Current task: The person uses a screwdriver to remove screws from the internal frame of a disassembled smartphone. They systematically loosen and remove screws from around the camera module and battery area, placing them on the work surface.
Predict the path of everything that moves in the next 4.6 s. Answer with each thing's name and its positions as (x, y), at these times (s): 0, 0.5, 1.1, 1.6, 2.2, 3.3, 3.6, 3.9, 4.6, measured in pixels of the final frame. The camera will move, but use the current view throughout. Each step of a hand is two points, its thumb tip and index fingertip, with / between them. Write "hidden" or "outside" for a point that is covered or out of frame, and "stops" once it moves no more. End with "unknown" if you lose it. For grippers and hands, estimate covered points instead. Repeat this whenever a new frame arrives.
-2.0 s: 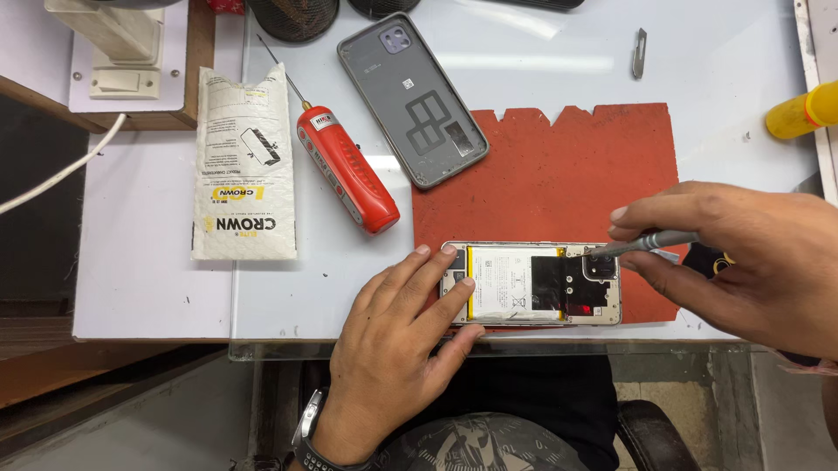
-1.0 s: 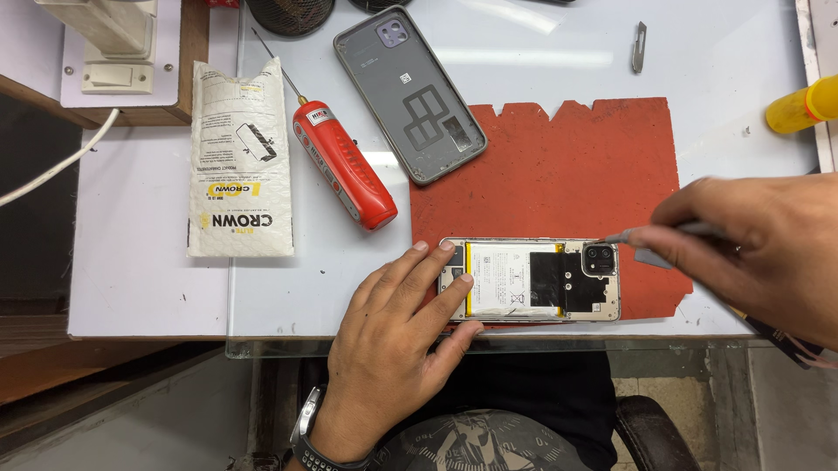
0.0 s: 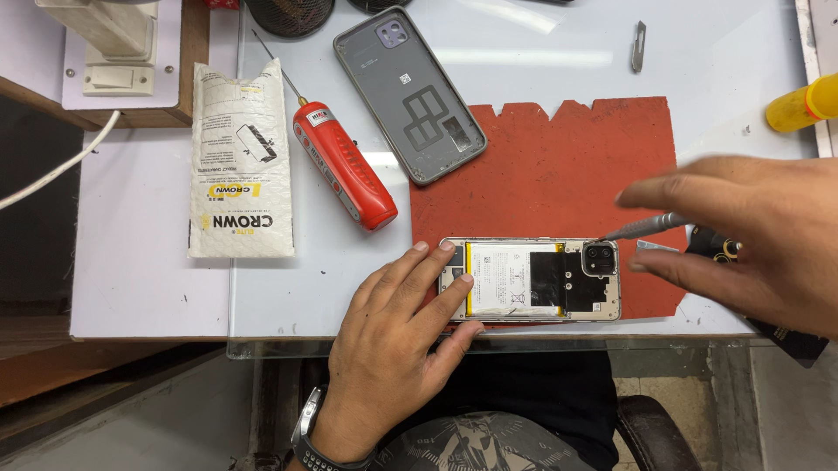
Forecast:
gray precision screwdriver: (659, 224) (659, 233) (659, 241) (714, 218) (693, 231) (703, 233) (707, 240) (709, 242) (641, 275)
left hand: (481, 331)/(466, 286) (477, 339)/(462, 291) (476, 333)/(460, 286) (519, 307)/(506, 261) (499, 319)/(485, 275) (495, 329)/(479, 283) (503, 334)/(487, 287) (500, 338)/(484, 290) (492, 335)/(477, 288)
right hand: (644, 263)/(632, 205) (645, 276)/(627, 222) (689, 258)/(687, 256) (727, 238)/(723, 216) (701, 249)/(696, 226) (695, 257)/(682, 206) (706, 259)/(701, 231) (702, 268)/(692, 226) (657, 295)/(650, 275)

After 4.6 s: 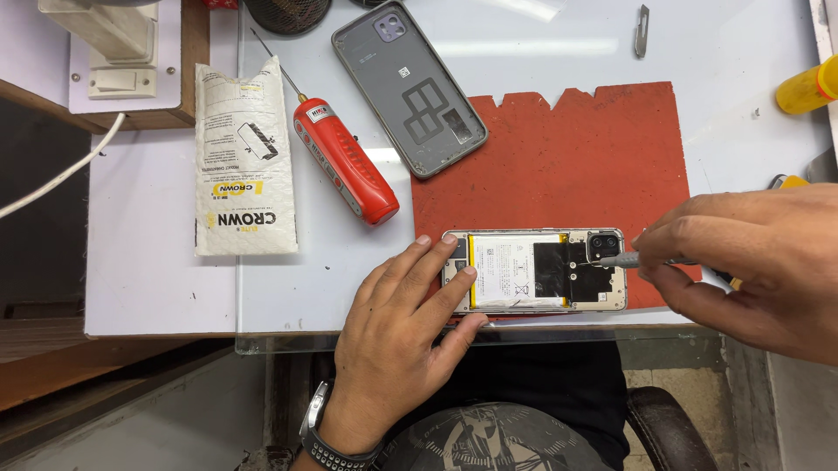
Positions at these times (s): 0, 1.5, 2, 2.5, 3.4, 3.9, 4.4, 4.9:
gray precision screwdriver: (635, 259) (622, 261) (634, 252) (627, 257) (759, 256) (742, 262) (754, 258) (758, 260)
red electric tool with metal rod: (344, 158) (344, 158) (344, 158) (344, 158) (344, 158) (346, 149) (385, 150) (385, 150)
left hand: (486, 323)/(470, 277) (495, 320)/(479, 276) (502, 315)/(481, 262) (503, 317)/(482, 264) (539, 317)/(521, 261) (541, 314)/(481, 223) (550, 332)/(492, 245) (551, 334)/(494, 244)
right hand: (650, 279)/(644, 259) (662, 287)/(644, 252) (663, 276)/(631, 231) (675, 282)/(633, 253) (757, 284)/(747, 250) (754, 290)/(751, 262) (746, 292)/(725, 236) (756, 290)/(723, 237)

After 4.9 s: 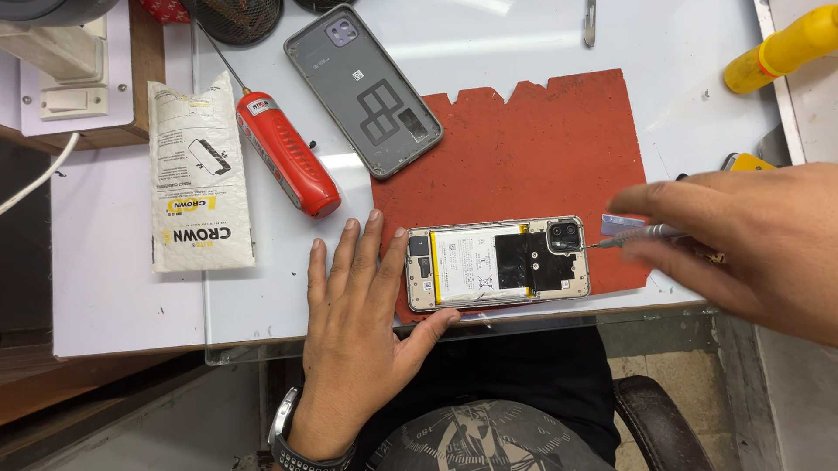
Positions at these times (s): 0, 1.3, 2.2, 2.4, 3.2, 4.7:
gray precision screwdriver: (648, 234) (607, 262) (628, 258) (624, 258) (620, 246) (692, 267)
left hand: (458, 320)/(399, 236) (454, 320)/(395, 235) (464, 318)/(404, 234) (464, 315)/(405, 232) (456, 322)/(395, 236) (480, 357)/(414, 255)
right hand: (646, 263)/(620, 215) (634, 276)/(618, 243) (641, 280)/(606, 227) (642, 281)/(602, 229) (622, 267)/(621, 241) (667, 291)/(663, 203)

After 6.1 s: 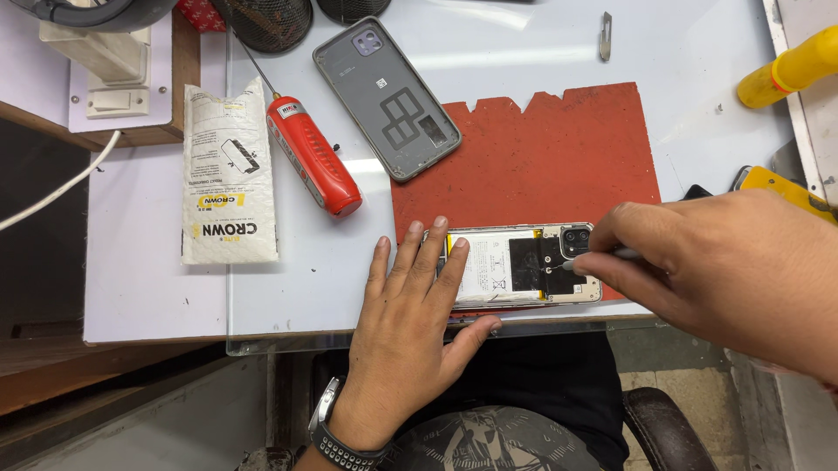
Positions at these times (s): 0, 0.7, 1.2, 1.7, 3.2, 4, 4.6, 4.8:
gray precision screwdriver: (596, 260) (593, 258) (576, 258) (650, 199) (528, 208) (599, 232) (614, 234) (624, 236)
disassembled smartphone: (513, 267) (513, 267) (515, 263) (512, 256) (504, 253) (499, 236) (509, 239) (509, 239)
left hand: (498, 327)/(460, 246) (501, 316)/(457, 236) (502, 308)/(448, 227) (497, 305)/(439, 225) (475, 299)/(429, 222) (479, 279)/(425, 212) (486, 283)/(435, 217) (489, 284)/(439, 217)
right hand: (614, 286)/(618, 258) (588, 297)/(567, 229) (616, 291)/(585, 261) (621, 219)/(616, 153) (540, 232)/(525, 190) (577, 256)/(573, 232) (592, 254)/(609, 223) (606, 262)/(625, 239)

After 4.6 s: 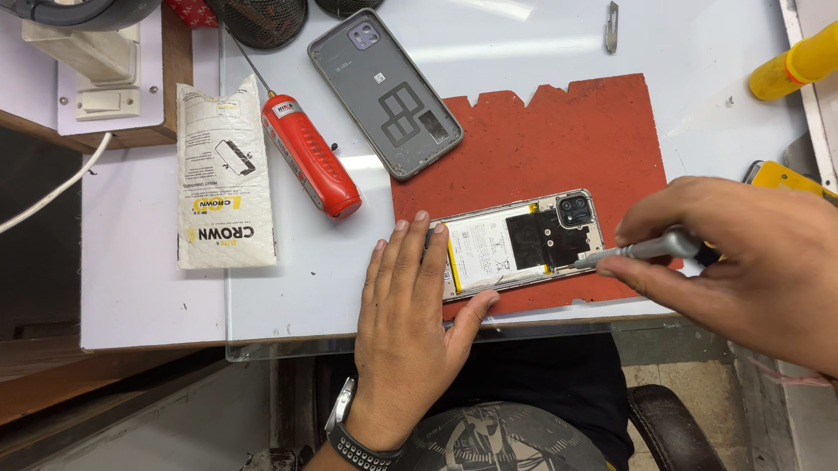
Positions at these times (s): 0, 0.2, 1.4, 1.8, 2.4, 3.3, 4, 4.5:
gray precision screwdriver: (635, 251) (643, 250) (619, 249) (608, 264) (706, 243) (711, 269) (689, 264) (696, 264)
left hand: (495, 301)/(438, 231) (497, 302)/(443, 231) (495, 299)/(446, 229) (495, 300)/(447, 230) (500, 311)/(453, 243) (509, 312)/(461, 244) stops
right hand: (611, 273)/(630, 238) (625, 278)/(645, 252) (621, 284)/(601, 234) (631, 285)/(614, 248) (690, 269)/(697, 246) (687, 278)/(712, 272) (679, 287)/(667, 242) (671, 301)/(670, 238)

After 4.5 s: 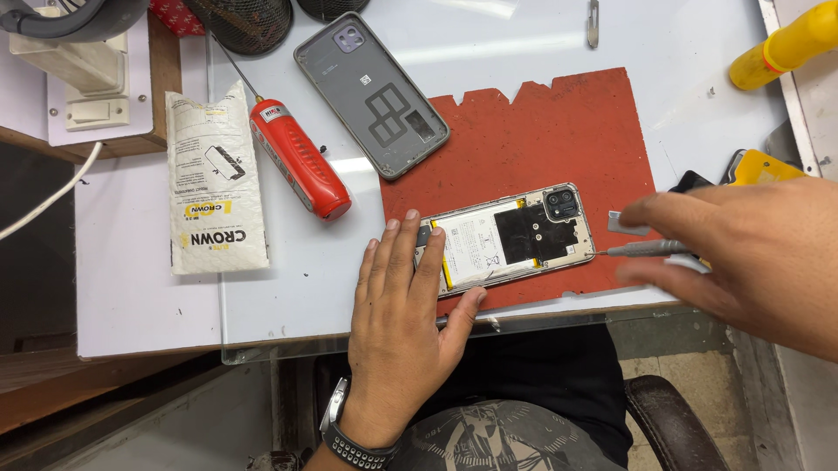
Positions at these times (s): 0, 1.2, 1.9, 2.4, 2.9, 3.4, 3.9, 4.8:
gray precision screwdriver: (659, 247) (656, 225) (634, 186) (546, 243) (542, 241) (545, 239) (583, 196) (580, 180)
disassembled smartphone: (501, 241) (501, 241) (501, 241) (501, 241) (501, 241) (501, 241) (501, 241) (509, 223)
left hand: (482, 297)/(435, 233) (476, 296)/(431, 232) (475, 295)/(431, 231) (470, 295)/(425, 231) (471, 296)/(427, 235) (468, 295)/(425, 233) (465, 295)/(423, 233) (415, 259)/(423, 192)
right hand: (636, 284)/(636, 224) (653, 249)/(652, 232) (629, 216)/(619, 210) (565, 261)/(559, 226) (563, 259)/(561, 224) (560, 258)/(554, 218) (600, 222)/(610, 198) (574, 218)/(583, 189)

